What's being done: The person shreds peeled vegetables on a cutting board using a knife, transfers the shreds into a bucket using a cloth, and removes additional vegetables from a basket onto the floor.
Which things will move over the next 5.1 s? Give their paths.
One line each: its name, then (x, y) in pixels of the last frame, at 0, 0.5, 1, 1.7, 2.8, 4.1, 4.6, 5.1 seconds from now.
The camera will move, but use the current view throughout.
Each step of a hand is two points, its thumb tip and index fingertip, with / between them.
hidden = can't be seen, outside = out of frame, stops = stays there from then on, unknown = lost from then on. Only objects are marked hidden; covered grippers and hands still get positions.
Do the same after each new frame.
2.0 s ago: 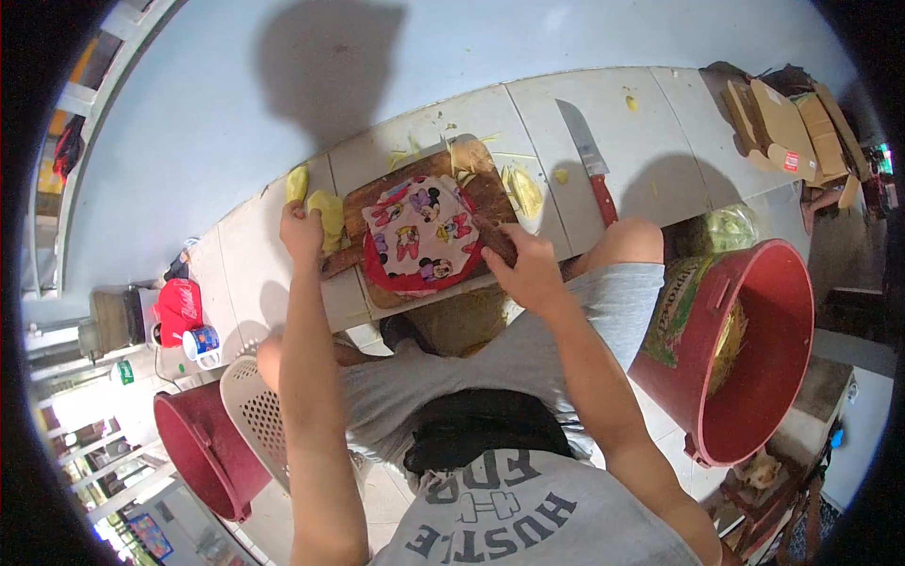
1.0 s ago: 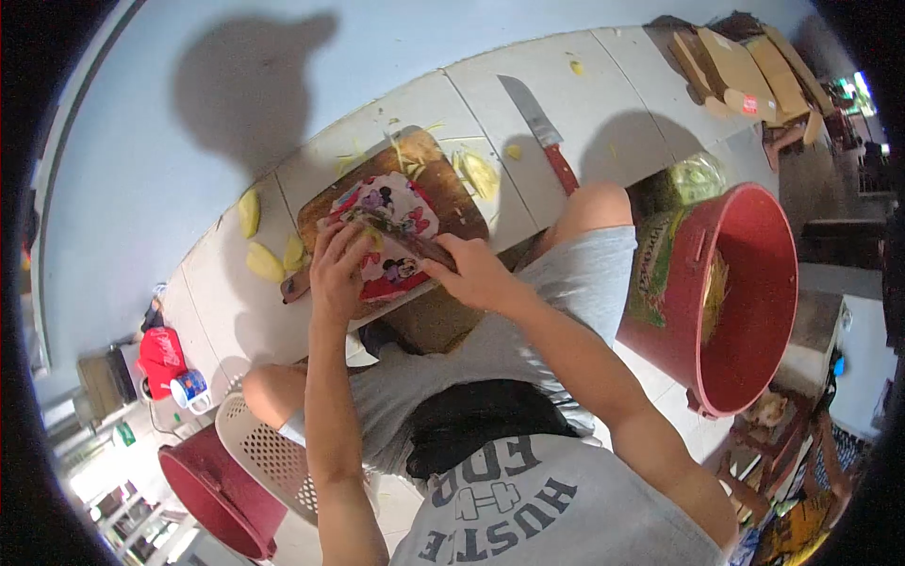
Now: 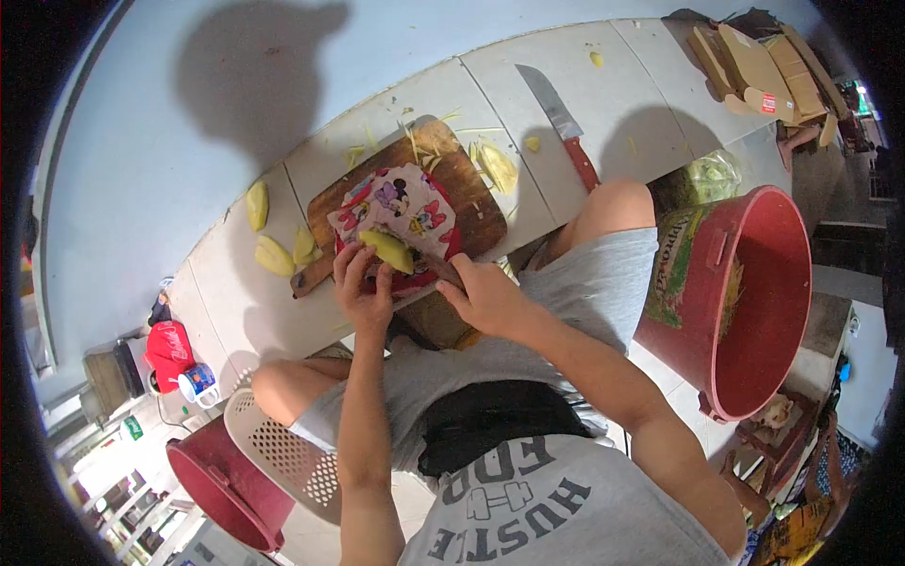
brown-handled knife with ridged blade: (421, 259) (406, 264) (408, 267) (405, 270) (403, 276) (384, 261) (388, 254) (441, 220)
peeled pale yellow vegetable piece: (387, 250) (388, 246) (387, 246) (390, 252) (394, 243) (396, 235) stops
right hand: (439, 286)/(458, 275) (443, 308)/(458, 287) (445, 311)/(463, 297) (443, 310)/(462, 296) (444, 318)/(463, 305) (425, 303)/(444, 290) (418, 282)/(433, 269) (446, 250)/(463, 224)

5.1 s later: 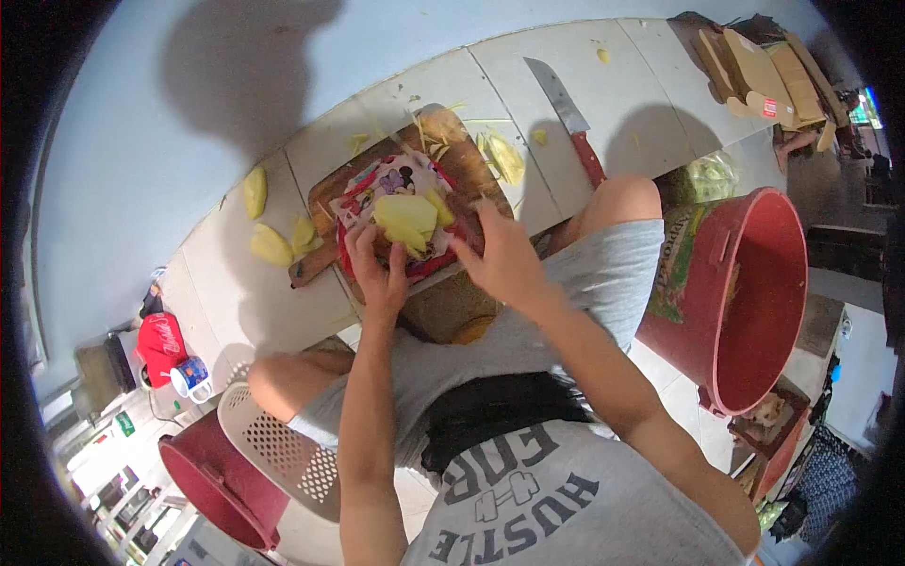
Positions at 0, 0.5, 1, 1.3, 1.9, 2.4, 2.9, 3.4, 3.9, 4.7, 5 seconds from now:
brown-handled knife with ridged blade: (452, 208) (422, 163) (410, 162) (366, 177) (460, 200) (434, 229) (405, 228) (414, 222) (420, 225) (415, 232) (414, 233)
peeled pale yellow vegetable piece: (404, 222) (420, 227) (415, 241) (391, 249) (418, 232) (405, 229) (389, 224) (389, 226) (400, 222) stops
left hand: (398, 246)/(377, 228) (440, 236)/(413, 190) (428, 250)/(402, 211) (410, 251)/(378, 224) (442, 262)/(428, 203) (412, 259)/(406, 235) (408, 260)/(405, 236) (411, 258)/(411, 235) (411, 255)/(406, 242) (406, 266)/(408, 245) (407, 263)/(408, 242)
right hand: (457, 238)/(475, 212) (455, 216)/(459, 191) (443, 206)/(443, 191) (418, 214)/(412, 194) (468, 236)/(488, 208) (461, 256)/(480, 243) (445, 260)/(464, 239) stops

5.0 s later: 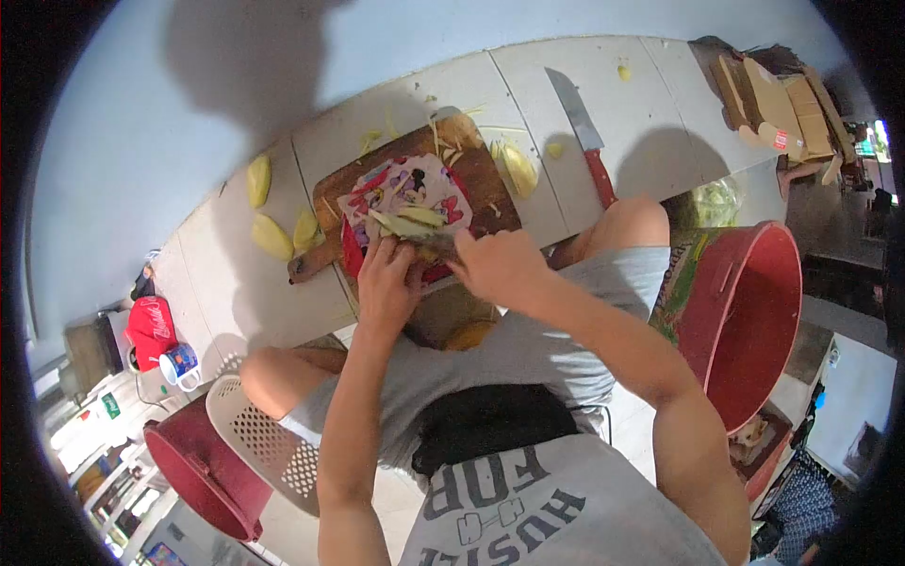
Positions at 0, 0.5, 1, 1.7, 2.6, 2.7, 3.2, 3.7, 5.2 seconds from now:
brown-handled knife with ridged blade: (424, 241) (425, 246) (420, 252) (423, 253) (423, 261) (420, 268) (419, 272) (424, 269) (427, 280)
left hand: (413, 269)/(416, 249) (413, 271)/(413, 247) (412, 271)/(412, 254) (414, 271)/(410, 255) (415, 269)/(410, 249) (411, 271)/(409, 253) (407, 276)/(408, 260) (407, 270)/(408, 253) (405, 285)/(405, 265)
right hand: (451, 264)/(472, 248) (453, 269)/(474, 253) (450, 276)/(471, 259) (451, 275)/(470, 259) (450, 283)/(471, 269) (449, 288)/(471, 274) (448, 297)/(470, 283) (446, 287)/(469, 275) (446, 304)/(469, 291)

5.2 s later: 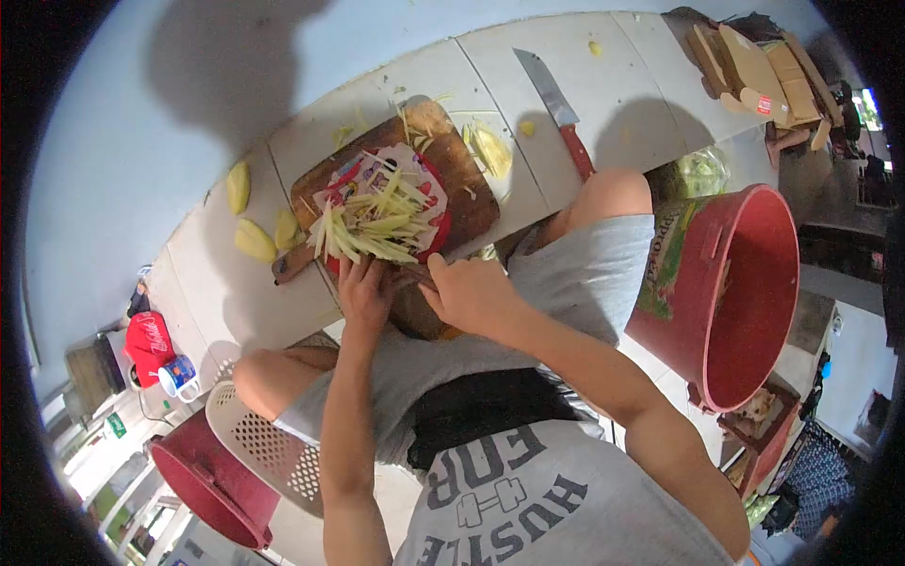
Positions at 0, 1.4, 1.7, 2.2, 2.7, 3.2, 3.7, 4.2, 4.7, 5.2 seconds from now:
brown-handled knife with ridged blade: (403, 267) (426, 242) (410, 247) (408, 247) (409, 250) (442, 229) (427, 243) (420, 249) (420, 249) (409, 260)
peeled pale yellow vegetable piece: (372, 226) (374, 212) (374, 213) (374, 213) (373, 214) (375, 219) (371, 223) (376, 219) (375, 219) (385, 208)
left hand: (385, 275)/(382, 255) (382, 246)/(386, 229) (385, 248)/(386, 229) (385, 248)/(385, 227) (380, 252)/(380, 238) (337, 268)/(326, 253) (377, 299)/(381, 269) (370, 290)/(370, 258) (377, 294)/(389, 257) (380, 275)/(376, 217)
right hand: (424, 290)/(446, 276) (455, 269)/(477, 254) (433, 266)/(454, 250) (429, 265)/(450, 249) (429, 273)/(449, 255) (471, 271)/(480, 247) (468, 282)/(461, 251) (455, 274)/(447, 257) (457, 274)/(450, 257) (450, 287)/(441, 266)

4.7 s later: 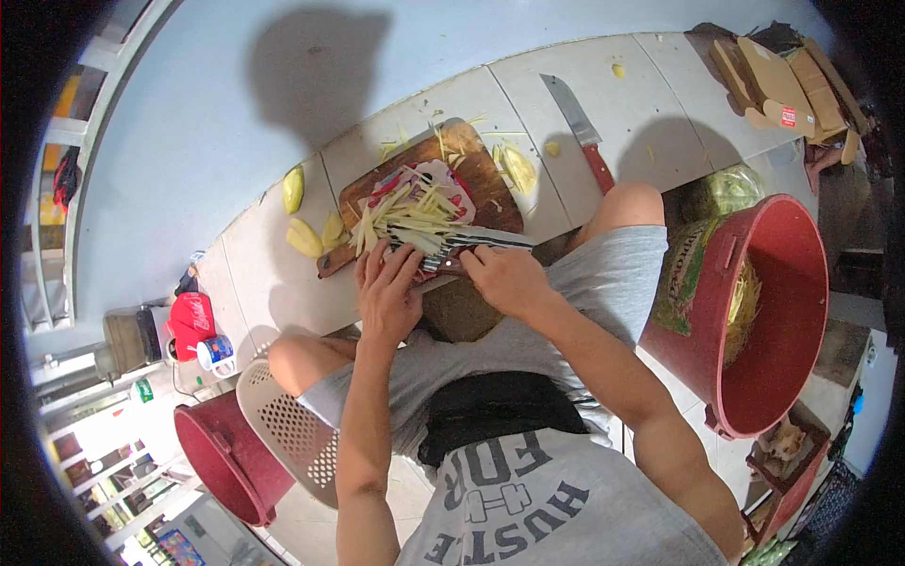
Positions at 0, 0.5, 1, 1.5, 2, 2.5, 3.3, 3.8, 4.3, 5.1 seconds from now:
brown-handled knife with ridged blade: (445, 250) (435, 259) (422, 148) (426, 151) (421, 146) (461, 82) (846, 247) (777, 195) (522, 185) (416, 229)
red and pink Minnie Mouse cloth: (417, 215) (417, 215) (417, 215) (412, 225) (414, 223) (441, 191) (738, 265) (474, 173) (404, 212) (413, 207)
peeled pale yellow vegetable piece: (407, 221) (416, 212) (411, 223) (411, 226) (414, 222) (446, 191) (763, 324) hidden hidden hidden
left hand: (404, 287)/(416, 254) (408, 270)/(407, 219) (369, 245)/(348, 226) (379, 243)/(371, 230) (376, 245)/(369, 245) (375, 194)/(381, 186) (760, 244)/(758, 248) (429, 161)/(434, 158) (324, 247)/(323, 243) (312, 183)/(296, 175)
right hand: (477, 275)/(472, 260) (470, 287)/(463, 266) (456, 196)/(457, 180) (456, 196)/(455, 184) (449, 199)/(454, 173) (490, 148)/(501, 122) (819, 279)/(827, 277) (761, 253)/(772, 241) (538, 223)/(554, 202) (438, 265)/(452, 255)

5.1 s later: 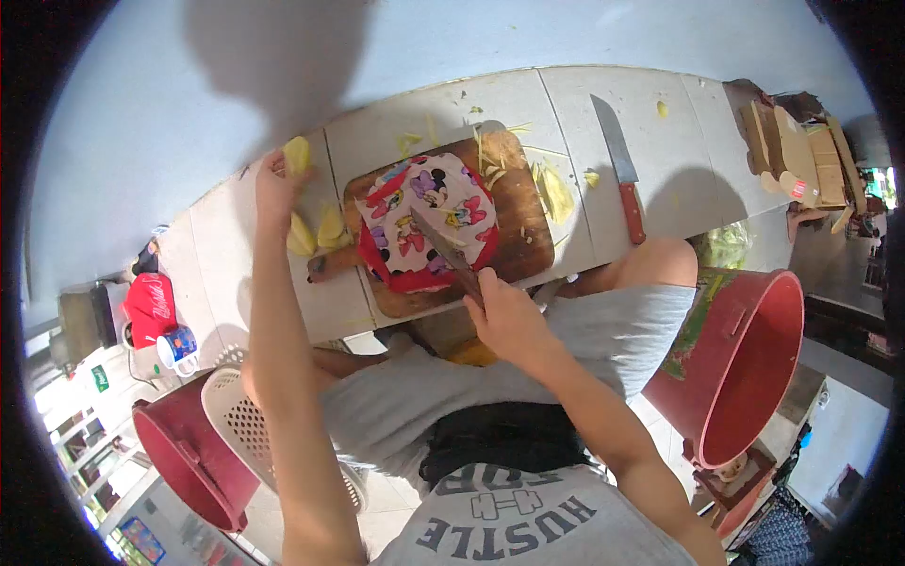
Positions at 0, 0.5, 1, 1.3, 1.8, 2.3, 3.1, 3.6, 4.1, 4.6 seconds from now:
brown-handled knife with ridged blade: (447, 252) (458, 259) (451, 257) (449, 257) (450, 268) (444, 271) (436, 252) (436, 252) (432, 260) (433, 270)
peeled pale yellow vegetable piece: (296, 157) (426, 255) (420, 249) (422, 247) (428, 239) (425, 243) (440, 233) stops
left hand: (314, 168)/(291, 152) (425, 273)/(423, 237) (429, 270)/(408, 245) (421, 260)/(406, 242) (424, 266)/(405, 244) (421, 265)/(408, 244) (423, 265)/(408, 243) (421, 264)/(405, 242) (422, 265)/(403, 241) (421, 261)/(398, 238)
right hand: (470, 298)/(485, 288) (475, 300)/(494, 288) (466, 304)/(486, 291) (471, 308)/(490, 296) (478, 319)/(503, 308) (476, 321)/(500, 310) (462, 292)/(481, 282) (460, 291)/(481, 281) (462, 297)/(481, 287) (470, 319)/(491, 311)

